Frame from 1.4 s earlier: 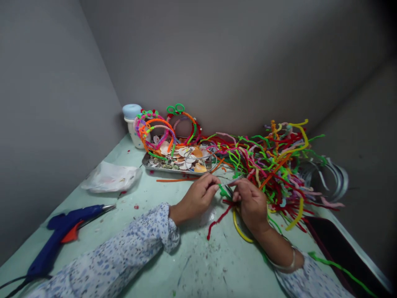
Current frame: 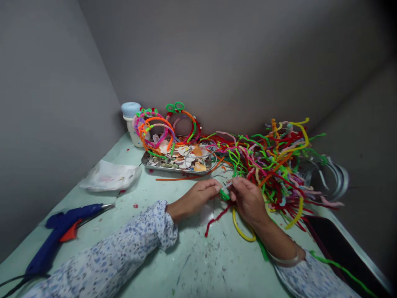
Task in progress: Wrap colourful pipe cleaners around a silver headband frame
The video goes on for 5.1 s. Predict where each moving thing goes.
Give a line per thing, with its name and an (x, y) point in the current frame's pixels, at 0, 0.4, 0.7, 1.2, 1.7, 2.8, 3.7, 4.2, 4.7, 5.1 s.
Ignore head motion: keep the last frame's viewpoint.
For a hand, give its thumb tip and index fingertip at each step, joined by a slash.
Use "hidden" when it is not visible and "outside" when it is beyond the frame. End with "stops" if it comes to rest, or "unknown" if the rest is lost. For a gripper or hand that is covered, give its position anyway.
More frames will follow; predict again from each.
green pipe cleaner: (225, 195) (225, 197) (225, 198) (222, 194) (221, 193) (224, 197) (224, 195) (224, 193) (224, 192) (216, 179)
left hand: (222, 189)/(222, 196) (224, 190)/(220, 198) (224, 192)/(221, 199) (217, 195)/(221, 193) (217, 191)/(219, 188) (220, 195)/(219, 194) (220, 194)/(217, 197) (221, 190)/(217, 191) (219, 188)/(215, 195) (208, 176)/(207, 183)
right hand: (233, 179)/(231, 187) (232, 181)/(230, 188) (231, 181)/(229, 188) (232, 179)/(229, 187) (232, 179)/(229, 186) (236, 178)/(234, 183) (234, 179)/(232, 185) (236, 177)/(235, 182) (235, 178)/(232, 183) (218, 192)/(215, 188)

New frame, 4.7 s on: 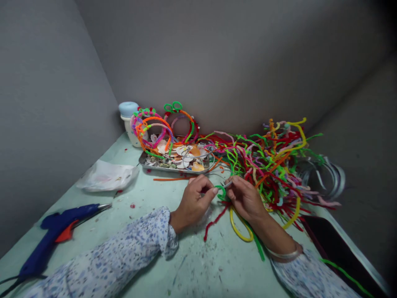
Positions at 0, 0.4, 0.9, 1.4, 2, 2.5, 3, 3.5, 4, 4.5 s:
silver headband frame: (225, 185) (215, 188) (222, 181) (219, 180) (222, 180) (223, 188) stops
green pipe cleaner: (221, 192) (213, 179) (233, 169) (229, 165) (242, 187) (238, 177) (235, 179) (230, 175) (230, 175) (236, 179)
left hand: (216, 188)/(212, 196) (205, 176)/(204, 183) (214, 187)/(211, 193) (213, 185)/(210, 191) (211, 183)/(210, 191) (219, 192)/(216, 196) (216, 191)/(216, 189) (216, 191)/(219, 190) stops
right hand: (232, 178)/(230, 184) (215, 192)/(212, 188) (235, 182)/(231, 174) (226, 185)/(226, 170) (226, 189)/(227, 182) (231, 184)/(230, 181) (231, 181)/(229, 178) (231, 181)/(230, 176) (231, 180)/(232, 176) (230, 180)/(234, 175)

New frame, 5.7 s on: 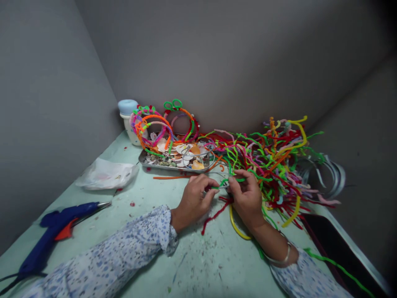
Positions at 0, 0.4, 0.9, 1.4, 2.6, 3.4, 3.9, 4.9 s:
silver headband frame: (224, 185) (224, 184) (223, 184) (222, 180) (230, 181) (231, 179) (224, 171) (224, 178)
green pipe cleaner: (239, 180) (240, 179) (240, 176) (238, 165) (242, 169) (234, 165) (240, 177) (241, 194)
left hand: (217, 189)/(219, 188) (217, 189)/(218, 187) (215, 186)/(216, 188) (211, 182)/(212, 182) (219, 190)/(220, 190) (218, 189)/(220, 189) (214, 182)/(213, 180) (216, 185)/(217, 185)
right hand: (230, 178)/(234, 172) (231, 178)/(234, 173) (233, 180)/(236, 166) (227, 181)/(224, 177) (229, 177)/(223, 175) (222, 185)/(223, 175) (222, 184)/(225, 170) (233, 182)/(231, 175)

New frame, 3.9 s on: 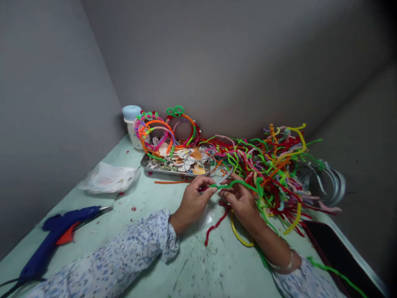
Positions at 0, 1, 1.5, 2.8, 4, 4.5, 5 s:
silver headband frame: (226, 176) (225, 183) (225, 184) stops
green pipe cleaner: (241, 183) (242, 200) (239, 206) (252, 199) (250, 199) (248, 189) (242, 179)
left hand: (215, 188)/(214, 185) (217, 190)/(218, 191) (218, 187)/(216, 193) (223, 192)/(221, 197) (215, 195)/(218, 193) stops
right hand: (224, 190)/(226, 176) (234, 187)/(232, 180) (233, 187)/(233, 181) (232, 184)/(233, 180) (230, 184)/(231, 181) stops

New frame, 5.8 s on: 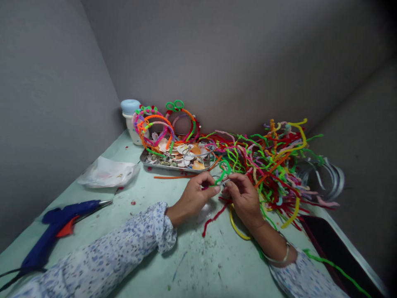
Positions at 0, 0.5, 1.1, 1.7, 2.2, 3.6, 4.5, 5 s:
left hand: (220, 188)/(213, 189) (221, 186)/(215, 189) (220, 183)/(214, 189) (218, 186)/(222, 182) (218, 185)/(221, 179) (216, 185)/(219, 182) (217, 185)/(219, 185) (215, 183)/(217, 179)

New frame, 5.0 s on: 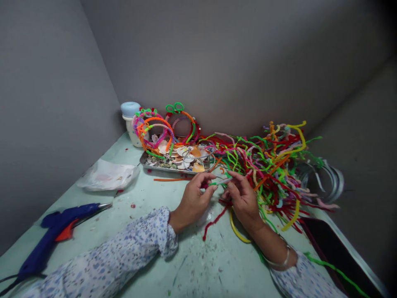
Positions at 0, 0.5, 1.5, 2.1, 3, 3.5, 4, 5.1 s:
silver headband frame: (223, 181) (224, 180) (216, 169) (222, 195) (225, 178) (224, 179) (226, 183) (224, 184)
green pipe cleaner: (227, 177) (226, 186) (221, 188) (243, 206) (248, 208) (253, 205) (260, 209) (232, 222)
left hand: (215, 186)/(217, 181) (213, 184)/(215, 184) (209, 176)/(207, 176) (214, 178)/(212, 181) (218, 186)/(216, 187) (219, 182)/(216, 187) (223, 187)/(219, 192) unknown
right hand: (229, 183)/(228, 173) (233, 184)/(231, 175) (226, 197)/(222, 186) (252, 177)/(238, 179) (232, 180)/(234, 175) (235, 176)/(227, 178) (233, 178)/(227, 184) (230, 179)/(226, 187)

